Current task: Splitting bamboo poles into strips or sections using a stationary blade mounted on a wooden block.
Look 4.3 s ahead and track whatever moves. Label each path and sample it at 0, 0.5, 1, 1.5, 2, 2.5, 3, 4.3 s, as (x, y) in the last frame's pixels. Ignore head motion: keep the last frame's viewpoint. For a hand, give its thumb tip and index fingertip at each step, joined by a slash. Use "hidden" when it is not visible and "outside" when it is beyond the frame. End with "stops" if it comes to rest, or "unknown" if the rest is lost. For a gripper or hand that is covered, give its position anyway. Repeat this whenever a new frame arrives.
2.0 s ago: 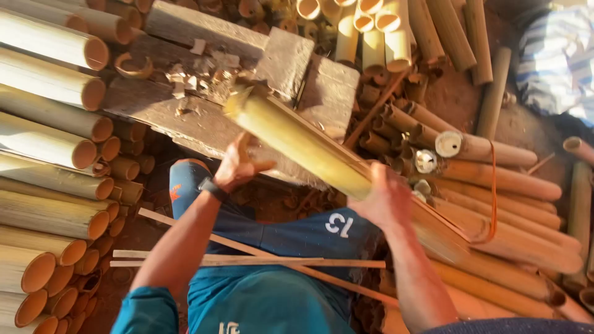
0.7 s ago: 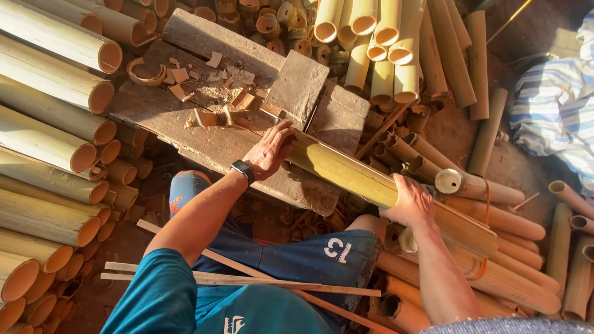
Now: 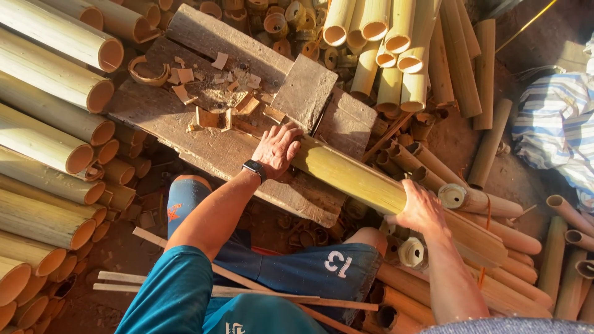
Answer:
bamboo pole that splits lengthwise: (382, 193) (382, 188) (381, 183) (375, 188) (375, 191) (374, 188) (376, 188) (368, 200)
thin bamboo measuring stick: (381, 176) (377, 173) (375, 165) (379, 171) (383, 176) (386, 176) (392, 177) (381, 190)
left hand: (298, 143)/(301, 130) (295, 120)/(294, 124) (294, 117)/(292, 123) (294, 122)/(292, 127) (293, 118)/(291, 126) (294, 121)/(291, 126) (297, 121)/(293, 126) (240, 135)/(255, 139)
right hand: (387, 221)/(404, 184) (386, 217)/(406, 187) (380, 210)/(405, 169) (383, 215)/(398, 190) (395, 202)/(401, 194) (412, 183)/(408, 188) (387, 188)/(403, 192) (370, 213)/(380, 182)

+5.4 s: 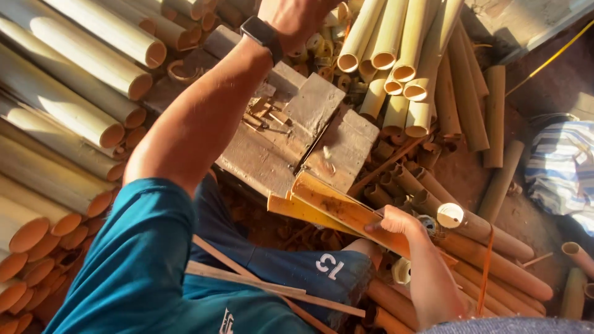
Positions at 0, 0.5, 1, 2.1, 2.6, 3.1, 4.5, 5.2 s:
bamboo pole that splits lengthwise: (367, 221) (353, 230) (320, 238) (436, 222) (471, 95) stops
thin bamboo measuring stick: hidden hidden hidden (442, 244) (541, 133) outside outside outside
left hand: (336, 14)/(336, 5) (300, 220)/(319, 194) (252, 201)/(274, 170) (362, 284)/(361, 262) (287, 303)/(290, 299) (370, 278)/(375, 264) (359, 280)/(392, 264) (384, 265)/(391, 249)
right hand: (366, 231)/(372, 224) (357, 238)/(362, 227) (333, 247)/(336, 234) (407, 278)/(434, 287) (513, 155)/(517, 163) outside outside/(431, 333) outside

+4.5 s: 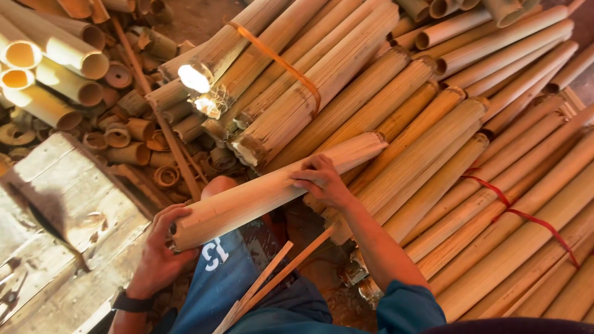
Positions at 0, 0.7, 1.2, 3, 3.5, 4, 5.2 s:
thin bamboo measuring stick: (311, 172) (331, 174) (386, 212) hidden hidden hidden hidden
pale bamboo pole: (277, 190) (281, 192) (309, 162) hidden hidden hidden hidden
yellow-green bamboo pole: (410, 162) (410, 162) (406, 170) (154, 298) (149, 300) (191, 218) (192, 166)
left hand: (197, 251)/(189, 210) (188, 219)/(185, 196) (265, 172)/(254, 165) outside/(117, 315) outside/(113, 316) outside/(91, 307) (156, 212)/(126, 193)
right hand: (296, 184)/(292, 174) (314, 179)/(310, 173) (360, 197)/(386, 206) unknown

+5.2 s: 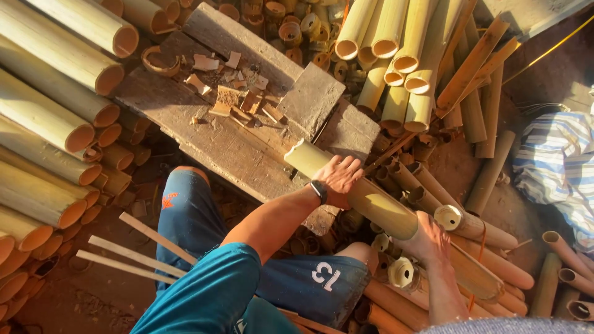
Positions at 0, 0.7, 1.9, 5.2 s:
yellow-green bamboo pole: (394, 218) (398, 213) (384, 248) (369, 213)
left hand: (348, 199)/(357, 171) (352, 208)/(361, 183) (326, 189)/(308, 157) (356, 185)/(343, 178)
right hand: (392, 241)/(412, 219) (397, 238)/(414, 220) (386, 269)/(399, 246) (398, 261)/(407, 246)

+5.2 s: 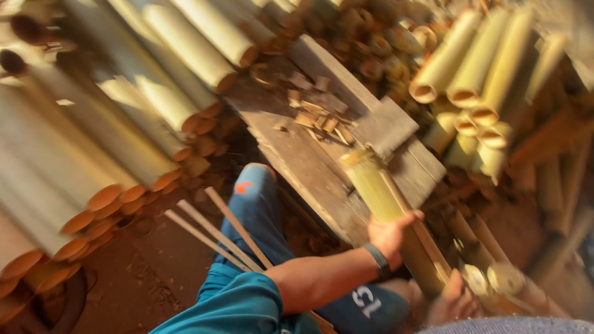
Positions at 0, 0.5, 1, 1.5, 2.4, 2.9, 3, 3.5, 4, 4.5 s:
thin bamboo measuring stick: (422, 237) (443, 263) (443, 256) (476, 287) hidden hidden hidden hidden outside outside
yellow-green bamboo pole: (418, 250) (433, 268) (433, 261) (436, 263) (435, 257) (438, 259) (441, 269) (417, 308) (429, 322) (458, 289)
left hand: (417, 215)/(403, 208) (395, 251)/(407, 234) (384, 239)/(410, 223) (393, 245)/(415, 220) (400, 218)/(411, 209) (398, 230)/(415, 210) (393, 245)/(416, 209) (346, 154)/(328, 155) (429, 248)/(425, 188) (464, 302)/(453, 290)
right hand: (436, 311)/(449, 297) (421, 288)/(450, 262) (426, 287)/(450, 254) (427, 283)/(454, 263) (428, 277)/(455, 268) (428, 272)/(456, 273) (419, 287)/(452, 270) (409, 332)/(446, 312) outside outside

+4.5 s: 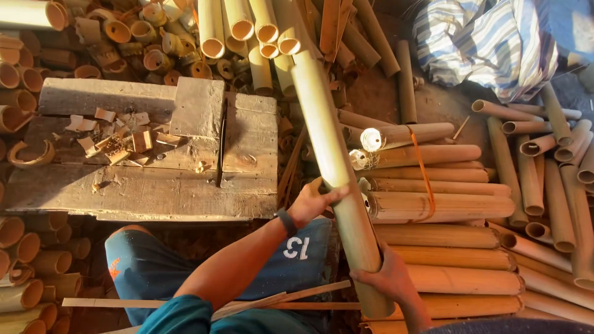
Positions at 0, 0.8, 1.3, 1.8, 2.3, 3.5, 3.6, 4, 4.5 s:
thin bamboo measuring stick: (373, 232) (351, 166) (407, 313) (432, 323) outside (347, 243) (346, 242) (341, 239) (336, 198)
tan bamboo pole: hidden outside outside outside outside (370, 256) (369, 257) (355, 248) (329, 210)
left hand: (344, 193)/(340, 189) (287, 238)/(286, 235) (289, 240)/(288, 234) (324, 254)/(325, 244) (372, 287)/(375, 275) (266, 245)/(268, 225) (263, 234)/(266, 224) (262, 231)/(264, 222) (285, 231)/(290, 203)
right hand: (352, 274)/(373, 245) (368, 198)/(365, 204) (399, 286)/(400, 307) (418, 312)/(409, 325) (414, 328)/outside (350, 248)/(349, 236) (351, 249)/(349, 236) (355, 252)/(357, 226) (334, 221)/(342, 187)

